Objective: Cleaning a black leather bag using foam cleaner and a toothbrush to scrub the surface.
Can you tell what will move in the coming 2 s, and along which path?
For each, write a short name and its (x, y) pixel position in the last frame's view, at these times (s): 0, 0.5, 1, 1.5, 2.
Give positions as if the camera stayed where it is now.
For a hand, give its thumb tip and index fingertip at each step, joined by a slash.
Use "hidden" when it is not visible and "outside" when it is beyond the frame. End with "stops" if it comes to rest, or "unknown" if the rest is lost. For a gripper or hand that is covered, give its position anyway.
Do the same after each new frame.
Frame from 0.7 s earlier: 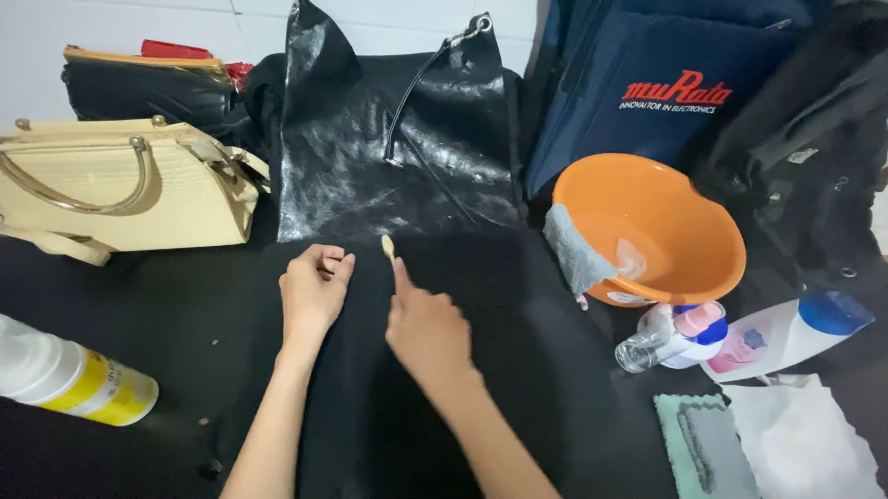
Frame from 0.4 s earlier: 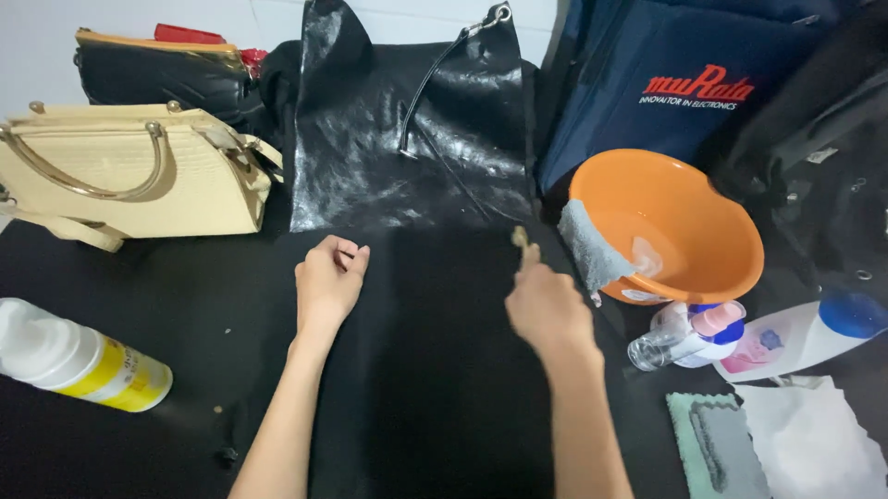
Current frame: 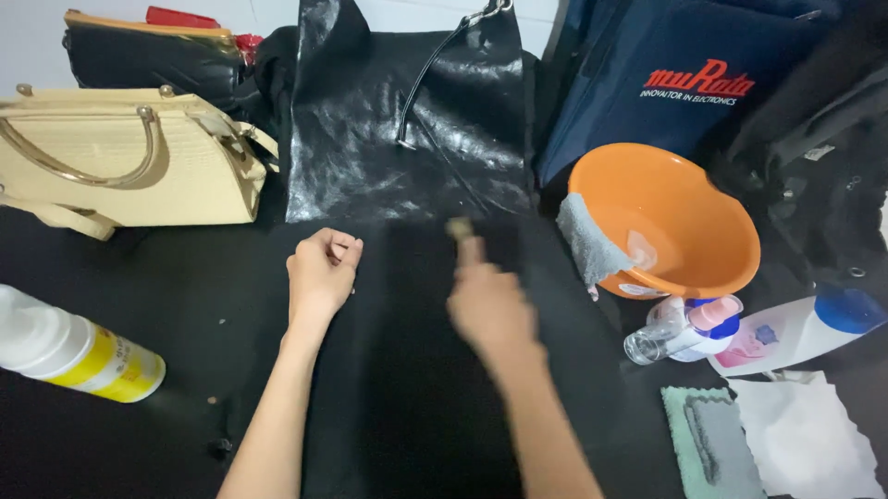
toothbrush with pale head: (462, 236) (443, 237) (529, 233) (487, 238) (407, 256)
right hand: (470, 285)/(473, 245) (446, 300)/(454, 250) (514, 293)/(537, 247) (495, 295)/(499, 259) (411, 334)/(417, 271)

